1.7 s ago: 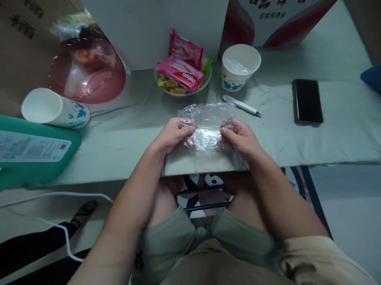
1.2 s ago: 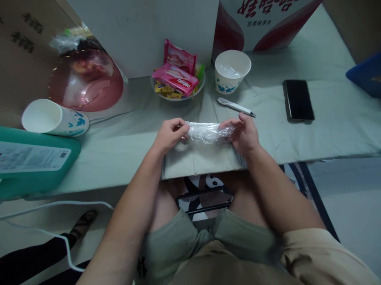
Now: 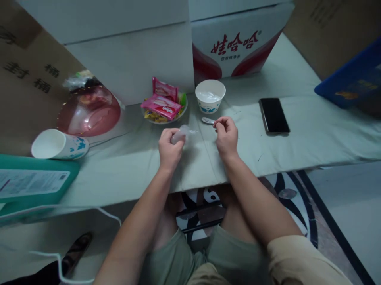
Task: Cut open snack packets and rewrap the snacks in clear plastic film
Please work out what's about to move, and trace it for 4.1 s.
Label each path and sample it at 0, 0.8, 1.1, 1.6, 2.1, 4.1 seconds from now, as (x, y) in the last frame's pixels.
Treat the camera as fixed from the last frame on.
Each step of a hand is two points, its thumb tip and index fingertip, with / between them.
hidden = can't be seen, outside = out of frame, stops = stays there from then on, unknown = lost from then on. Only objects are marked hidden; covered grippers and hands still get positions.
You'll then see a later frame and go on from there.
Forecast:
bowl of pink and yellow snack packets: (164, 106) (164, 106) (164, 106) (164, 106) (165, 106) (294, 53)
left hand: (188, 134)/(184, 135) (218, 96)/(219, 92) (214, 95)/(216, 95) (211, 102)/(213, 99) (166, 127)/(156, 114) (281, 69)/(267, 69)
right hand: (216, 123)/(216, 124) (224, 113)/(223, 112) (219, 116)/(220, 115) (213, 113)/(215, 113) (207, 120)/(209, 103) (306, 73)/(305, 69)

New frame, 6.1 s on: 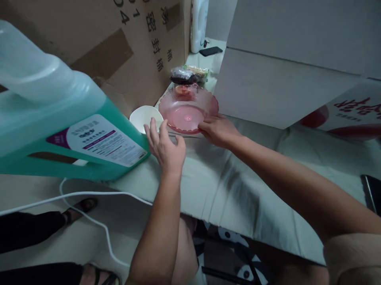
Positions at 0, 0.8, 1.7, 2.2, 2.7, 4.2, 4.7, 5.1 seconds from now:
white paper bowl with blue pattern: (145, 120) (272, 147) hidden hidden (264, 146) stops
pink translucent plastic bowl: (188, 111) (297, 146) hidden hidden (318, 150) stops
white utility knife: (311, 178) (311, 178) (311, 178) (311, 178) (311, 178) outside (361, 221) (316, 207)
dark brown snack packets: (183, 76) (183, 76) (178, 79) (183, 119) (199, 145) (274, 187) (278, 192) (275, 190)
clear plastic film: (183, 74) (183, 74) (176, 78) (182, 117) (199, 143) (273, 184) (277, 190) (273, 188)
pink snack packet in clear film: (186, 93) (186, 93) (186, 93) (191, 134) (204, 161) stops
left hand: (177, 139)/(171, 122) (259, 161)/(270, 159) (202, 141)/(206, 142) (168, 139)/(167, 134) (199, 144)/(191, 131) (272, 188)/(279, 186) (273, 199)/(283, 192) (274, 201)/(274, 183)
right hand: (202, 131)/(201, 134) (328, 185)/(324, 174) (173, 73)/(183, 75) (178, 119)/(189, 111) (240, 182)/(238, 164) (353, 206)/(361, 204) (349, 210)/(329, 200) (302, 199)/(306, 201)

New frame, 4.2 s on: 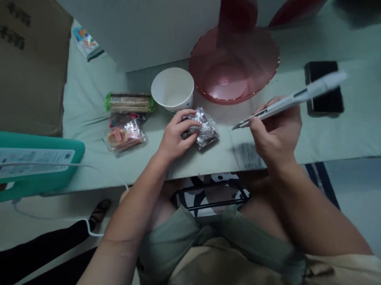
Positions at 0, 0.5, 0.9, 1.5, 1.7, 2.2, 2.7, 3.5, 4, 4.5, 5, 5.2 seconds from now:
white utility knife: (292, 100) (244, 128) (223, 133) (303, 121) (270, 111) (258, 121) stops
dark brown snack packets: (203, 129) (207, 132) (203, 133) (205, 127) (205, 127) (201, 130) (193, 134) (197, 141) (196, 145) (200, 148) (254, 81) (236, 49)
clear plastic film: (203, 127) (206, 130) (203, 131) (206, 125) (207, 126) (197, 130) (193, 135) (201, 154) (201, 154) (190, 151) (198, 148) (203, 147)
left hand: (196, 132)/(201, 126) (200, 142)/(206, 131) (203, 143)/(194, 126) (203, 142)/(197, 121) (194, 132)/(192, 123) (172, 118)/(169, 123) (145, 123)/(140, 118) (179, 145)/(173, 135) (186, 137)/(182, 141) (172, 120)/(169, 127) (171, 128)/(171, 134) (175, 133)/(175, 139)
right hand: (250, 115)/(259, 109) (236, 122)/(231, 119) (213, 131)/(221, 130) (294, 106)/(293, 111) (266, 121)/(265, 109) (222, 137)/(222, 111) (245, 132)/(244, 119) (216, 143)/(215, 124) (204, 155)/(192, 135) (204, 152)/(196, 141) (221, 97)/(229, 88) (218, 65)/(232, 50)

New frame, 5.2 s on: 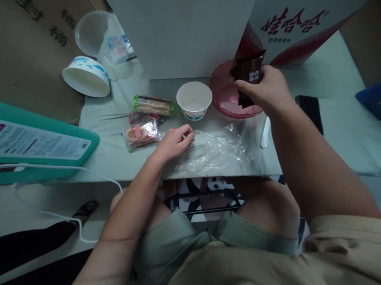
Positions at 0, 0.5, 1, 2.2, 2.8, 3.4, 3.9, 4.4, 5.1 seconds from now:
dark brown snack packets: (250, 78) (234, 101) stops
clear plastic film: (213, 150) (199, 161) (221, 139) (216, 141) (215, 140) (205, 136) (209, 141) (209, 143) (211, 154)
left hand: (193, 135)/(191, 140) (186, 138)/(183, 143) (186, 135)/(179, 125) (177, 132)/(175, 123) (172, 126)/(168, 124) (161, 121)/(154, 117) (162, 120)/(157, 118) (178, 136)/(173, 120) (182, 127)/(187, 117)
right hand: (237, 86)/(247, 78) (221, 149)/(215, 130) (251, 124)/(256, 123) (266, 120)/(261, 123) (273, 127)/(267, 127) (245, 139)/(249, 136) (259, 129)/(262, 131) (253, 133)/(266, 122) (216, 167)/(220, 166)

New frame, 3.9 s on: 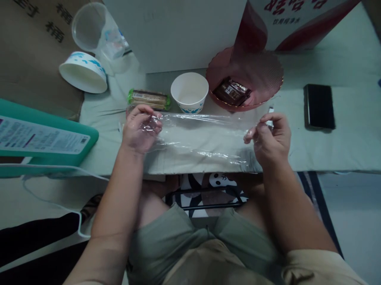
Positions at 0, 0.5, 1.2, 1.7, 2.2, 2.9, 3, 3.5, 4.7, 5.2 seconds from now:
clear plastic film: (204, 136) (205, 139) (206, 150) (206, 112) (211, 122) (205, 132) (207, 131) (203, 143) (197, 127) hidden
left hand: (152, 114)/(148, 112) (170, 130)/(165, 114) (171, 121)/(180, 110) (192, 135)/(183, 109) (188, 137)/(186, 137) (193, 128)/(190, 123) (201, 138)/(197, 130) (187, 136)/(187, 133) (200, 131)/(198, 128) (192, 92)/(192, 85)
right hand: (256, 122)/(260, 124) (251, 127)/(265, 114) (209, 163)/(213, 162) (226, 131)/(231, 113) (230, 139)/(230, 142) (216, 136)/(222, 137) (219, 132)/(224, 133) (226, 142)/(223, 137) (231, 131)/(217, 133) (235, 121)/(225, 124)

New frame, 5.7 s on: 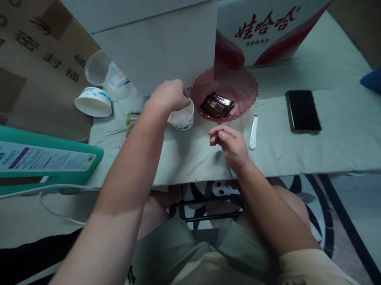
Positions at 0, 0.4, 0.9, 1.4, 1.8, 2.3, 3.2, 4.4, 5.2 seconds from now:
white utility knife: (254, 131) (254, 131) (254, 131) (254, 131) (254, 131) (254, 131) (254, 131) (257, 136) (208, 145)
pink snack packet in clear film: (136, 147) (140, 146) (155, 151) (198, 150) (205, 162) (200, 143) (202, 150) (201, 144) (196, 143)
left hand: (185, 105)/(186, 107) (152, 150)/(142, 139) (151, 151)/(157, 143) (189, 144)/(204, 139) (208, 179)/(213, 150) (194, 136)/(190, 131) (212, 160)/(210, 146) (206, 146)/(202, 138) (203, 144)/(193, 130)
right hand: (216, 131)/(209, 135) (206, 139)/(203, 142) (200, 141)/(199, 140) (207, 157)/(210, 156) (209, 154)/(213, 135) (211, 150)/(211, 140) (210, 168)/(206, 146) (254, 138)/(258, 130) (214, 154)/(215, 149)

